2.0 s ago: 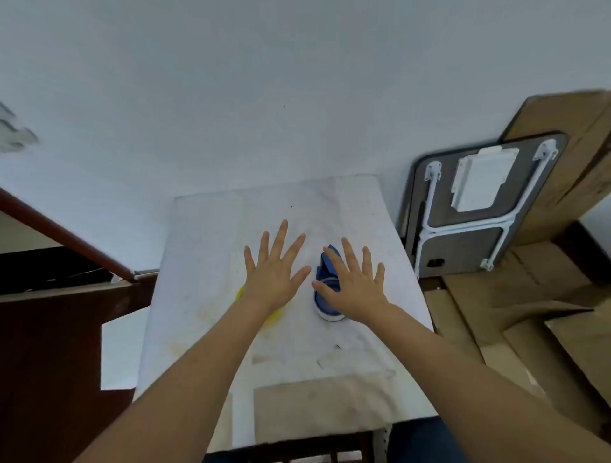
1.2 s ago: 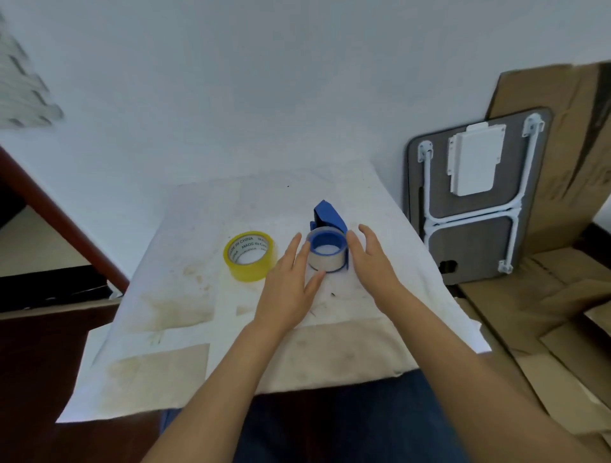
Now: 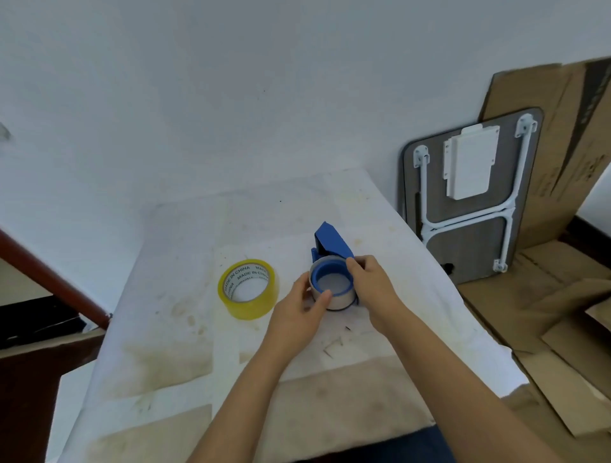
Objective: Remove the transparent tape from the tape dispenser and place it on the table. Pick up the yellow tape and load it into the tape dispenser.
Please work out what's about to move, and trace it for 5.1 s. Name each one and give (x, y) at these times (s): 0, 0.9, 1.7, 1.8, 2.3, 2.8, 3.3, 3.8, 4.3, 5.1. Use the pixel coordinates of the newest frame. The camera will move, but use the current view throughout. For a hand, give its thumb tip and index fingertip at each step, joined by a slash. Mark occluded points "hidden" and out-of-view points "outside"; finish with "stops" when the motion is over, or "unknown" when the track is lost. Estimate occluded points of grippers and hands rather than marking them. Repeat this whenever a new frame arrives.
blue tape dispenser: (333, 256) (339, 276) (330, 280) (329, 281) (330, 285) (347, 255) (357, 256) (345, 263) (325, 282) (325, 290)
transparent tape roll: (332, 284) (325, 306) (297, 300) (298, 304) (299, 307) (247, 256) (269, 224) (268, 233) stops
left hand: (331, 290)/(323, 271) (317, 312)/(315, 274) (311, 319)/(283, 260) (315, 329)/(287, 261) (309, 333)/(287, 271) (269, 274)/(227, 227) (284, 233)/(259, 200) (265, 249)/(242, 209) (278, 297)/(227, 247) (273, 328)/(212, 255)
right hand: (351, 256)/(348, 259) (338, 264)/(330, 275) (327, 277)/(327, 275) (324, 280)/(327, 271) (312, 280)/(324, 262) (340, 240)/(362, 232) (350, 240)/(372, 234) (335, 249)/(358, 240) (326, 256)/(335, 260) (324, 274)/(319, 278)

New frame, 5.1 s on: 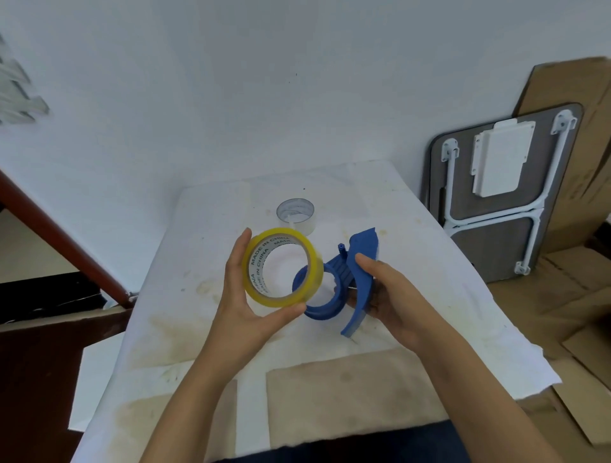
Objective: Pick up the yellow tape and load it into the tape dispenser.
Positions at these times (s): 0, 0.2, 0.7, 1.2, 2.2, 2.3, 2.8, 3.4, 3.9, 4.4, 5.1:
blue tape dispenser: (351, 277) (351, 282) (353, 281) (354, 277) (350, 270) (352, 271) (337, 277) (324, 275) (323, 271) (332, 268) (332, 273)
yellow tape roll: (282, 267) (294, 275) (309, 287) (316, 292) (324, 303) (330, 307) (329, 320) (317, 316) (318, 316) (327, 316) (327, 317)
left hand: (305, 308)/(250, 231) (317, 318)/(264, 235) (327, 326)/(280, 246) (334, 330)/(295, 255) (338, 307)/(316, 295) (339, 300)/(328, 298) (339, 292)/(345, 300) (327, 288)/(336, 295) (328, 287)/(336, 294) (335, 289)/(343, 295) (339, 295)/(345, 296)
right hand: (354, 258)/(347, 264) (352, 264)/(343, 267) (357, 261)/(347, 269) (356, 259)/(341, 267) (353, 250)/(343, 240) (358, 250)/(345, 242) (357, 255)/(359, 236) (333, 272)/(337, 273) (335, 270)/(338, 274) (350, 261)/(355, 267) (351, 255)/(354, 261)

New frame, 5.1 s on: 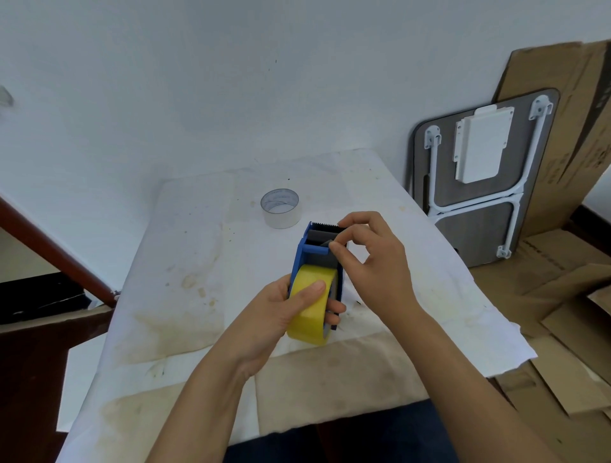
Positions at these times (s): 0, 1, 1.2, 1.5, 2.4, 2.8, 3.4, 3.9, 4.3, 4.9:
blue tape dispenser: (316, 261) (320, 267) (320, 269) (326, 272) (322, 283) (323, 278) (325, 283) (323, 288) (320, 289) (326, 285)
yellow tape roll: (311, 305) (327, 310) (326, 312) (329, 321) (325, 334) (325, 324) (325, 327) (321, 331) (319, 332) (323, 327)
left hand: (323, 282)/(330, 284) (320, 270)/(315, 252) (330, 282)/(320, 253) (335, 278)/(321, 257) (330, 292)/(321, 267) (328, 285)/(318, 259) (329, 301)/(314, 263) (322, 297)/(315, 263) (320, 299)/(312, 262) (336, 315)/(322, 257)
right hand: (334, 243)/(338, 248) (338, 232)/(334, 234) (334, 232)/(334, 237) (344, 227)/(343, 230) (335, 235)/(331, 238) (334, 228)/(334, 232) (344, 223)/(345, 227) (347, 232)/(330, 237) (332, 230)/(327, 215) (343, 218)/(350, 196)

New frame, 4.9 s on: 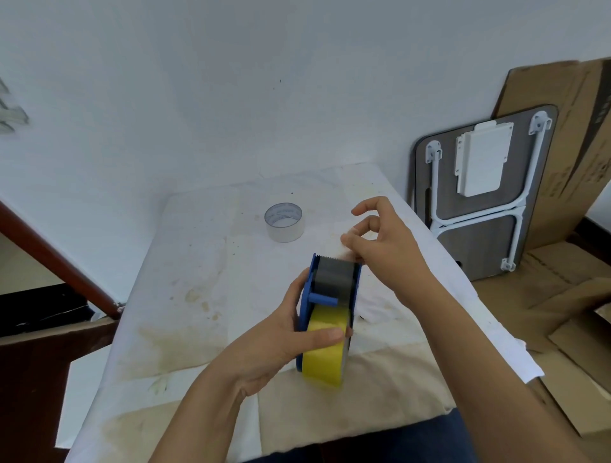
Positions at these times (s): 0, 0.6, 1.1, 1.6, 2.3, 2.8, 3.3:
blue tape dispenser: (329, 301) (329, 292) (328, 281) (337, 266) (325, 258) (336, 243) (340, 226)
yellow tape roll: (327, 344) (316, 333) (316, 324) (326, 315) (322, 301) (345, 270) (347, 246)
left hand: (339, 331)/(325, 272) (325, 339)/(328, 281) (327, 328)/(328, 277) (334, 306)/(342, 267) (320, 284)/(329, 261) (301, 255)/(293, 240) (288, 243)/(291, 235)
right hand: (346, 234)/(353, 213) (352, 242)/(346, 234) (344, 245)/(337, 241) (353, 228)/(346, 229) (323, 277)/(321, 230) (341, 251)/(337, 222) (344, 234)/(344, 213)

